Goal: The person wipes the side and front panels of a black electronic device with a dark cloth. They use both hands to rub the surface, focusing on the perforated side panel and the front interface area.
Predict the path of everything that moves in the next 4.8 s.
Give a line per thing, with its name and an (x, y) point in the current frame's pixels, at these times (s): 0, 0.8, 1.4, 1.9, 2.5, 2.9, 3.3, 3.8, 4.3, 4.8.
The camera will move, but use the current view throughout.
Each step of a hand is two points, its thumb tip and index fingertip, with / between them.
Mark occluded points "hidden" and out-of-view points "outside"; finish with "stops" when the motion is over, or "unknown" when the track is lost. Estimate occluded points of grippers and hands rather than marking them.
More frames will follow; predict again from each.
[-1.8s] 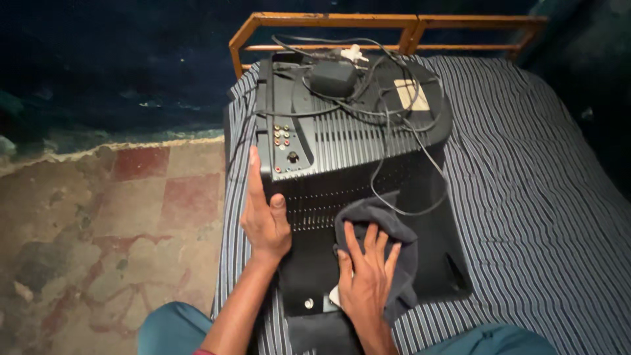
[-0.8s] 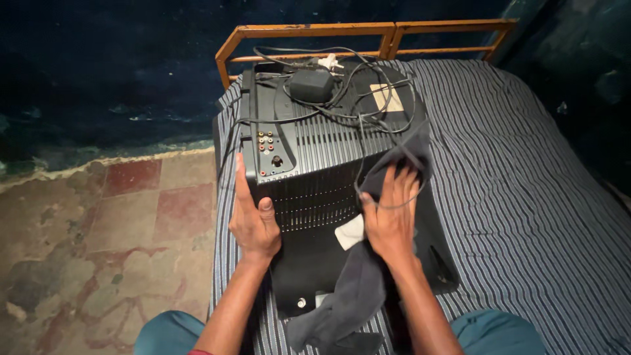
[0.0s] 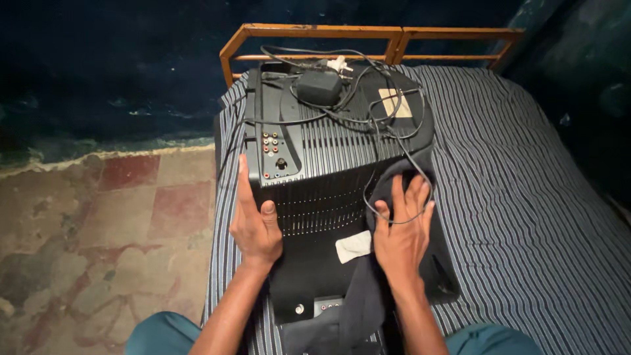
dark grey cloth: (373, 264) (382, 265) (397, 272) (394, 295) (363, 292) (390, 304) (381, 295) (397, 300) (372, 290) (387, 300)
left hand: (268, 200)/(238, 163) (269, 203)/(238, 165) (275, 203)/(243, 165) (292, 222)/(260, 197) (324, 257)/(315, 216) (325, 252)/(317, 214) (325, 255)/(319, 218) stops
right hand: (377, 198)/(398, 172) (368, 234)/(391, 206) (436, 173)/(424, 163) (380, 253)/(407, 224) (344, 266)/(357, 233) (409, 229)/(435, 206) (378, 252)/(403, 221) (404, 240)/(428, 215) (344, 275)/(355, 238) (377, 244)/(411, 219)

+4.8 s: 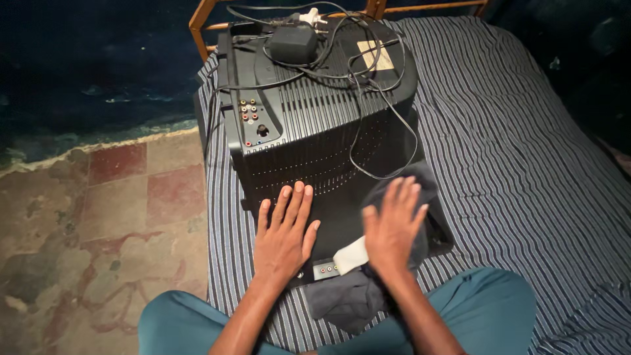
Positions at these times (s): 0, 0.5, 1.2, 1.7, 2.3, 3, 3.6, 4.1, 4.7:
dark grey cloth: (380, 258) (386, 254) (378, 250) (352, 239) (346, 238) (345, 236) (348, 241) (345, 244) (353, 252)
left hand: (315, 223)/(307, 189) (315, 223)/(307, 189) (319, 223)/(272, 191) (277, 209)/(227, 192) (276, 208)/(237, 187) (264, 210)/(244, 186) (262, 211)/(247, 187) (260, 214)/(246, 190) (259, 216)/(246, 191)
right hand: (367, 206)/(398, 177) (381, 196)/(412, 169) (359, 204)/(380, 176) (311, 230)/(317, 197) (289, 232)/(295, 202) (289, 227)/(288, 201) (299, 241)/(295, 213) (298, 250)/(297, 221) (300, 261)/(299, 231)

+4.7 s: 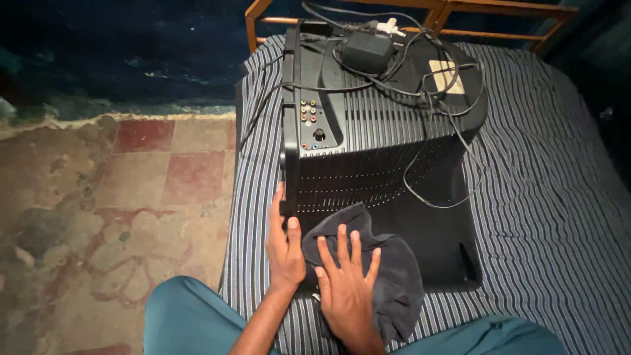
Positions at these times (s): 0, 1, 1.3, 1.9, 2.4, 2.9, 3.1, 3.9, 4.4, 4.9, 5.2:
dark grey cloth: (375, 271) (352, 271) (354, 280) (352, 289) (372, 281) (370, 302) (369, 300) (397, 316) (405, 316) (400, 311) (398, 311)
left hand: (290, 218)/(279, 190) (252, 218)/(274, 206) (251, 216)/(274, 209) (267, 222)/(277, 212) (267, 222)/(277, 214) (271, 223)/(280, 214) (270, 222)/(279, 213) (321, 270)/(316, 265) (329, 275)/(334, 263) (327, 270)/(332, 261) (327, 268)/(333, 260)
right hand: (318, 270)/(322, 240) (310, 291)/(302, 260) (286, 277)/(285, 259) (320, 296)/(309, 269) (335, 274)/(356, 240) (349, 325)/(326, 293) (346, 327)/(326, 294) (350, 333)/(351, 298) (366, 308)/(378, 282) (366, 309)/(379, 281) (371, 308)/(379, 291)

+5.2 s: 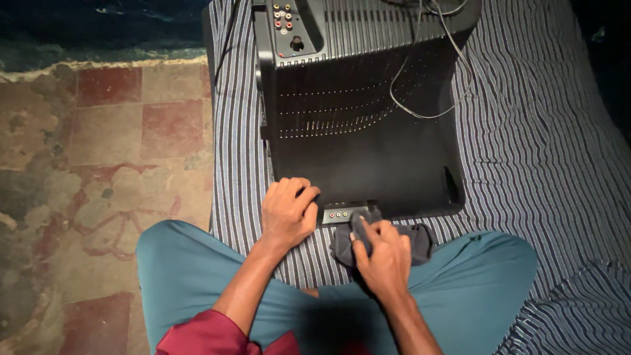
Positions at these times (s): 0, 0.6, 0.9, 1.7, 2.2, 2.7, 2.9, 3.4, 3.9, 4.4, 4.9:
dark grey cloth: (383, 240) (379, 249) (380, 246) (386, 244) (381, 239) (379, 238) (380, 237) (385, 228) (385, 238) (385, 237) (397, 224)
left hand: (311, 201)/(316, 191) (376, 231)/(384, 220) (373, 235)/(374, 223) (371, 222)/(380, 220) (356, 202)/(367, 175) (350, 201)/(364, 175) (347, 205)/(363, 176) (343, 205)/(364, 175) stops
right hand: (356, 238)/(364, 223) (387, 238)/(391, 224) (389, 233)/(385, 227) (377, 230)/(367, 223) (367, 210)/(373, 213) (368, 207)/(373, 207) (370, 203)/(385, 202) (423, 190)/(432, 204) (370, 208)/(380, 209) (367, 207)/(378, 205) (449, 186)/(458, 196)

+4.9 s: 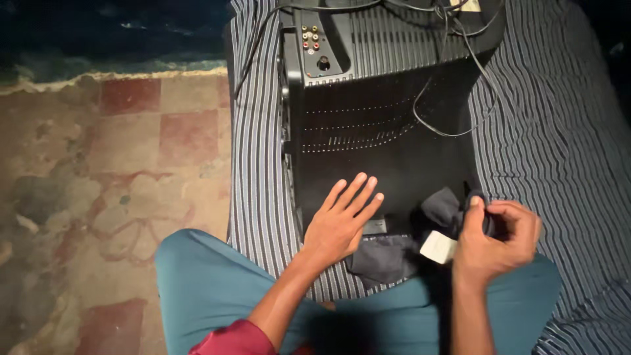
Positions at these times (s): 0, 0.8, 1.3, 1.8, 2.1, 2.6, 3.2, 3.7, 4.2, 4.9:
dark grey cloth: (416, 242) (409, 256) (404, 252) (403, 248) (394, 244) (383, 253) (398, 254) (398, 255) (397, 248) (397, 250)
left hand: (359, 222)/(379, 194) (328, 201)/(331, 168) (327, 200)/(331, 167) (328, 199)/(331, 167) (328, 199)/(332, 168) (329, 201)/(333, 169) (329, 200)/(332, 169) (330, 201)/(334, 169) (333, 200)/(331, 169) (329, 194)/(280, 156)
right hand: (470, 203)/(480, 213) (352, 230)/(355, 224) (357, 232)/(363, 222) (344, 239)/(350, 226) (367, 234)/(380, 230) (387, 236)/(394, 232) (345, 238)/(346, 234) (339, 241)/(343, 241) (349, 230)/(355, 234) (341, 235)/(346, 239)

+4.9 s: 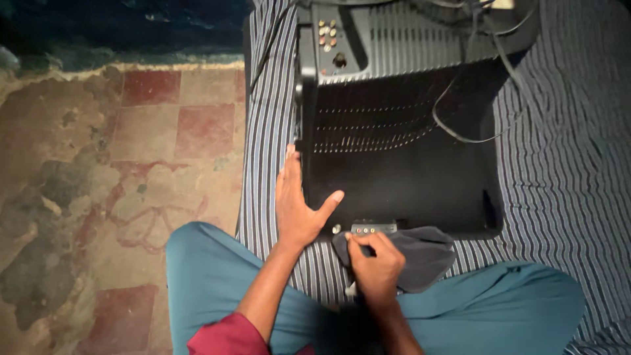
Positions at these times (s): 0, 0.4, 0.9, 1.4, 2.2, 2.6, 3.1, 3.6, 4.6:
dark grey cloth: (406, 256) (404, 259) (404, 260) (402, 259) (401, 257) (393, 255) (402, 260) (405, 243) (392, 225)
right hand: (350, 237)/(355, 241) (347, 242)/(352, 243) (346, 238)/(352, 241) (347, 238)/(352, 240) (332, 239)/(341, 248) (318, 247)/(324, 253) (351, 223)/(357, 230) (462, 201)/(467, 209) (371, 193)/(384, 162)

